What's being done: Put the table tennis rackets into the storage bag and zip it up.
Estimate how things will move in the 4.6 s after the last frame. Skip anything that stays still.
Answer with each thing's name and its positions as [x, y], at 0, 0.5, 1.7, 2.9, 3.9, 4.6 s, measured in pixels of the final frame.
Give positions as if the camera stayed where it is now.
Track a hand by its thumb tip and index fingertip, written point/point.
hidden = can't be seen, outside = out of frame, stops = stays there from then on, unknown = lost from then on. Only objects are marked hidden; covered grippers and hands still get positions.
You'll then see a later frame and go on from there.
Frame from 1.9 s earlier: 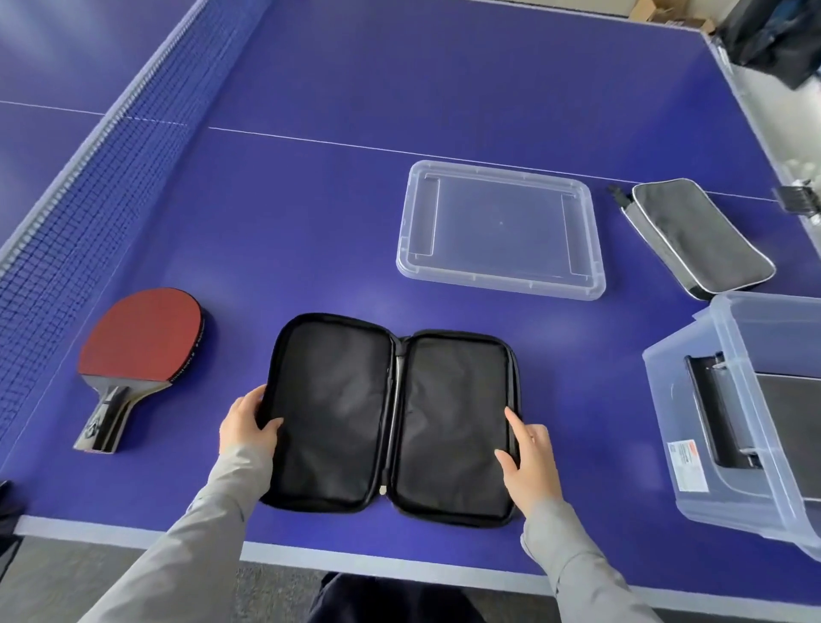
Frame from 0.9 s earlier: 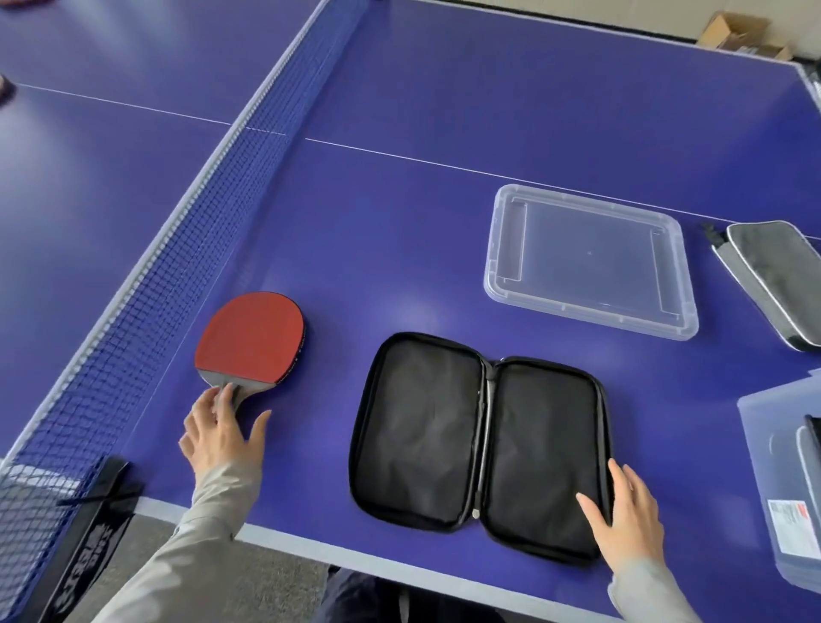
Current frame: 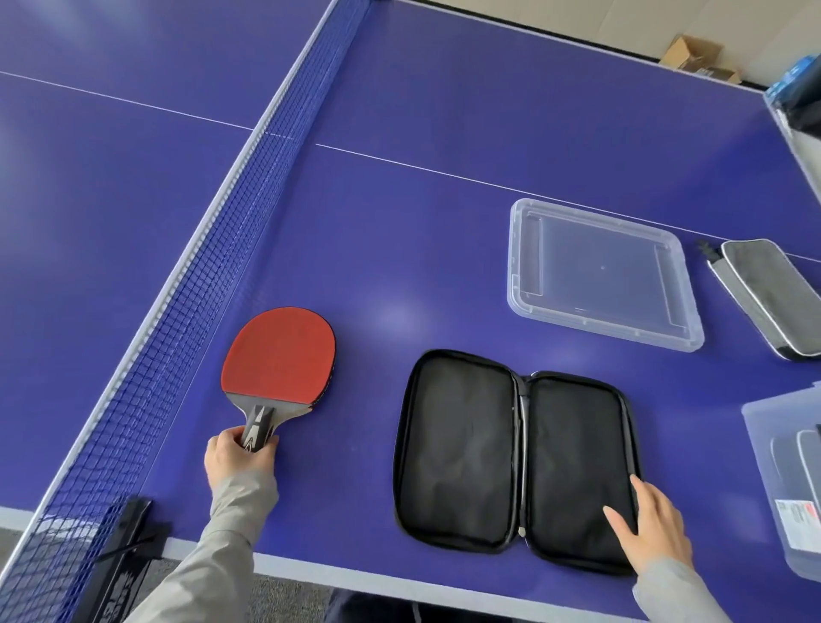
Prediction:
gray zippered storage bag: [520, 459] [520, 459] [520, 459] [633, 478] [590, 473] [608, 467]
red table tennis racket: [276, 372] [394, 381] [566, 438] hidden hidden hidden
left hand: [274, 434]/[261, 439] [399, 451]/[391, 470] [586, 509]/[556, 499] [657, 603]/[684, 550] [571, 451]/[541, 456] [592, 448]/[562, 435]
right hand: [609, 506]/[638, 477] [643, 510]/[664, 479] [646, 522]/[647, 484] [705, 466]/[680, 446] [650, 487]/[649, 455] [673, 485]/[682, 454]

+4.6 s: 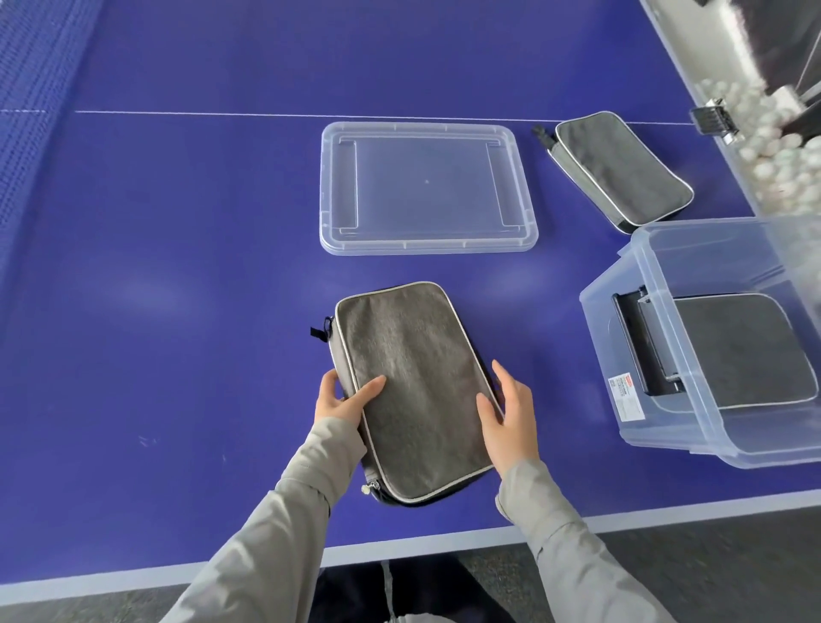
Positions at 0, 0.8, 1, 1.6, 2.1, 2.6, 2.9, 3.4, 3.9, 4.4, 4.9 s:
gray zippered storage bag: [413, 392] [353, 317] [349, 319] [367, 336] [374, 373] [342, 403] [317, 403] [322, 403] [308, 334] [284, 300] [318, 297]
left hand: [385, 378]/[361, 372] [332, 331]/[296, 353] [322, 330]/[283, 351] [314, 334]/[286, 327] [317, 391]/[292, 325] [302, 418]/[286, 343] [293, 412]/[277, 329] [318, 393]/[316, 324] [255, 338]/[217, 315] [244, 330]/[223, 322] [135, 313]/[191, 319]
right hand: [482, 393]/[493, 359] [401, 416]/[413, 423] [410, 421]/[412, 430] [508, 372]/[508, 378] [481, 332]/[478, 333] [476, 295]/[470, 294] [447, 284]/[444, 286] [397, 294]/[386, 296] [392, 331]/[429, 286] [371, 331]/[408, 304] [412, 317]/[442, 283]

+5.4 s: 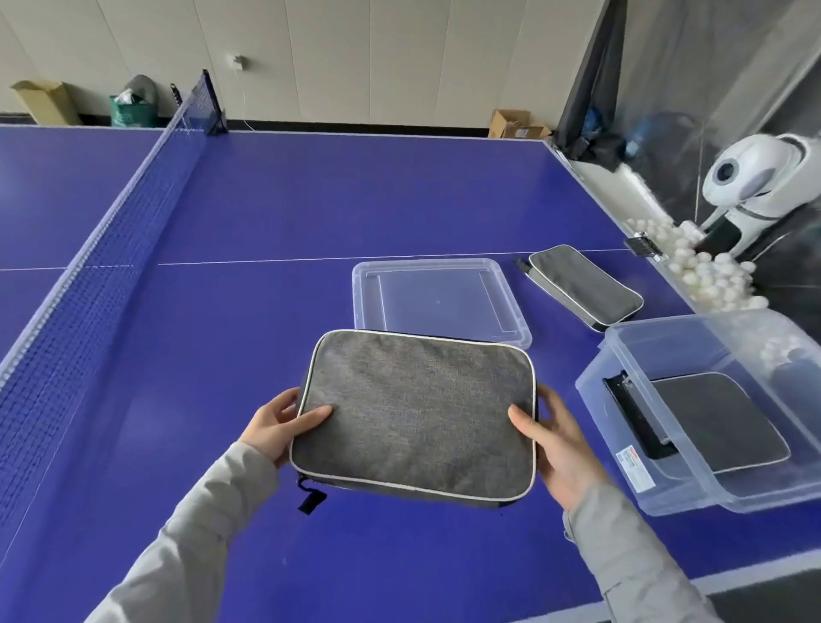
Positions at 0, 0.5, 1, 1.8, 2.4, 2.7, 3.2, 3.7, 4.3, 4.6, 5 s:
gray zippered storage bag: [416, 415] [448, 426] [666, 445] outside [737, 390] [716, 408] [711, 413] [710, 413] [704, 409] stops
left hand: [333, 413]/[327, 395] [365, 429]/[357, 399] [577, 437]/[540, 411] [745, 383]/[715, 360] [712, 411]/[648, 372] [695, 426]/[632, 398] [691, 433]/[635, 411] [695, 435]/[627, 412] [730, 390]/[673, 356] [717, 397]/[668, 368] [606, 557]/[548, 545]
right hand: [505, 409]/[511, 382] [543, 424]/[552, 394] [780, 446]/[793, 414] outside [789, 393]/[796, 363] [763, 412]/[764, 382] [761, 416]/[760, 382] [759, 415]/[759, 384] [775, 375]/[768, 349] [721, 371]/[706, 342] [630, 491]/[599, 458]

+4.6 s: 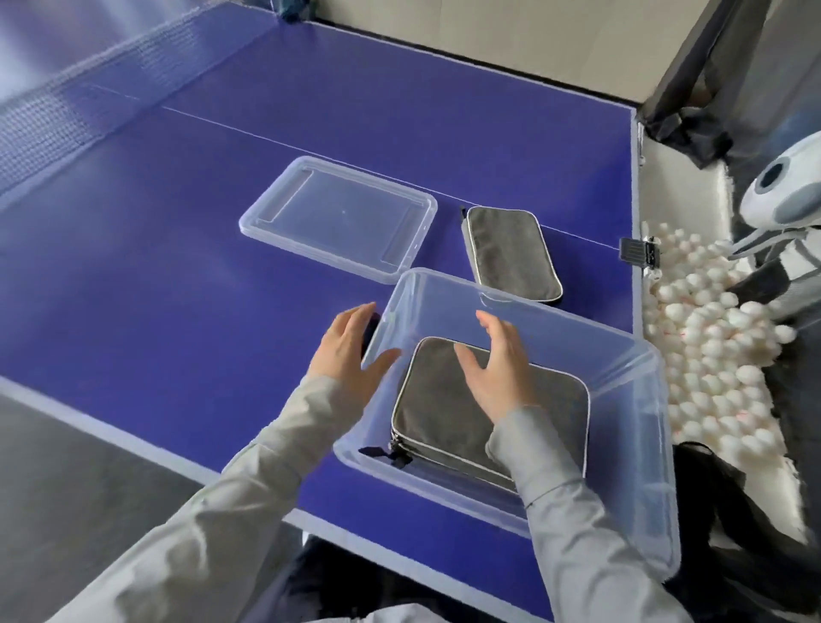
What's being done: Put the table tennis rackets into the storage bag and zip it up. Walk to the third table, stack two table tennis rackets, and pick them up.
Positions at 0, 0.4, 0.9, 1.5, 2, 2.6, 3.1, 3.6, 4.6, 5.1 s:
left hand: [394, 347]/[370, 298] [194, 415]/[167, 383] outside outside outside outside outside outside outside outside
right hand: [458, 344]/[475, 313] [240, 375]/[246, 341] [69, 541]/[83, 512] outside outside outside outside outside outside outside

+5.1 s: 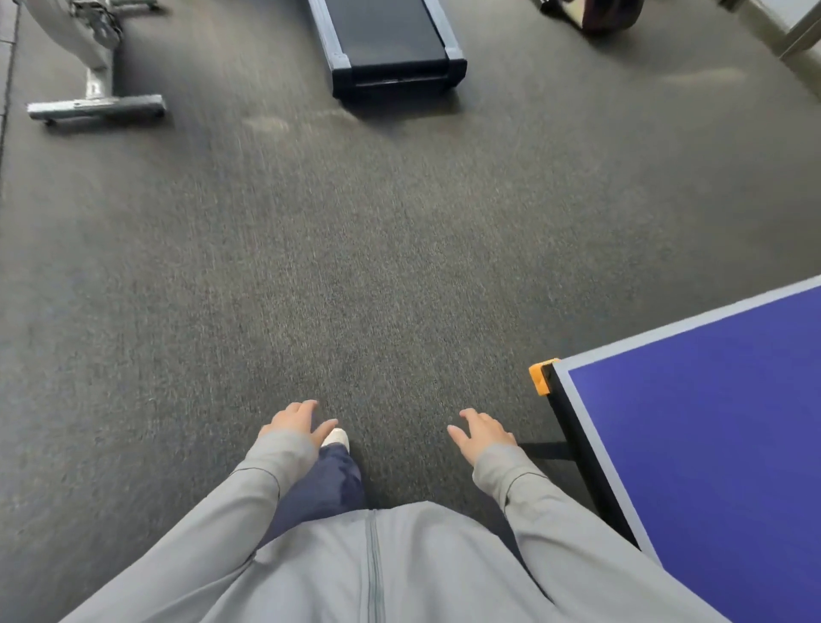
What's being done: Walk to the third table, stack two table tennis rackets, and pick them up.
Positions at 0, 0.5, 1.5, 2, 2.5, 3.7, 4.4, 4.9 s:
left hand: [333, 416]/[315, 399] [352, 282]/[339, 273] [608, 162]/[603, 160] [697, 162]/[693, 162] [817, 186]/[813, 189] outside outside outside
right hand: [452, 425]/[463, 415] [448, 304]/[459, 305] [641, 217]/[644, 233] [735, 210]/[734, 226] outside outside outside outside

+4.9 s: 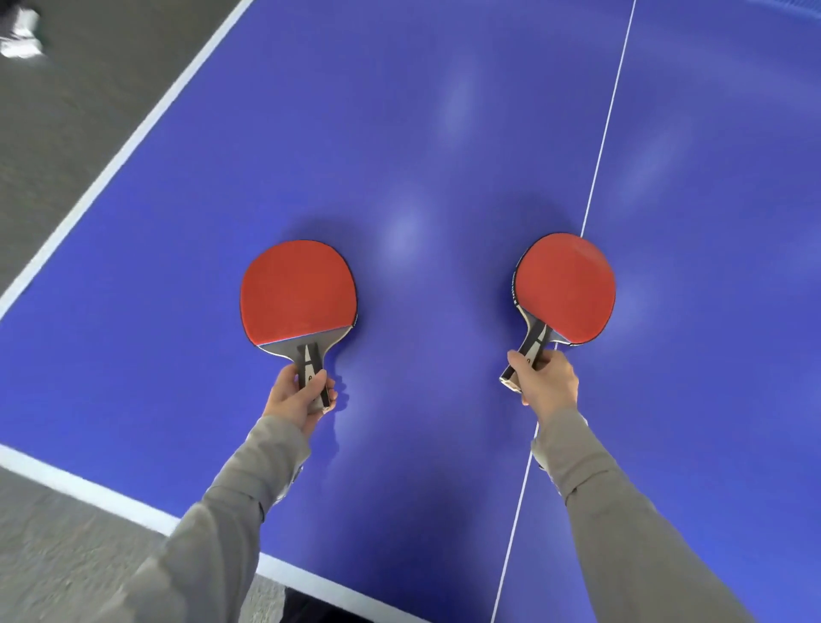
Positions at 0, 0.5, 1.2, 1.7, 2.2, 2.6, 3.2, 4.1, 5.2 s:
red table tennis racket: [300, 306] [320, 393] [307, 399] [306, 398] [306, 419] [423, 489] outside outside outside
red table tennis racket: [561, 298] [433, 391] [319, 393] [320, 390] [320, 410] [437, 478] outside outside outside
left hand: [322, 376]/[319, 372] [336, 479]/[334, 464] [301, 465]/[323, 464] [340, 461]/[328, 465] [324, 492]/[312, 485] [405, 568]/[399, 557] outside outside outside
right hand: [513, 352]/[520, 362] [397, 484]/[416, 479] [295, 489]/[322, 477] [318, 504]/[338, 469] [414, 615]/[444, 572] outside outside outside outside

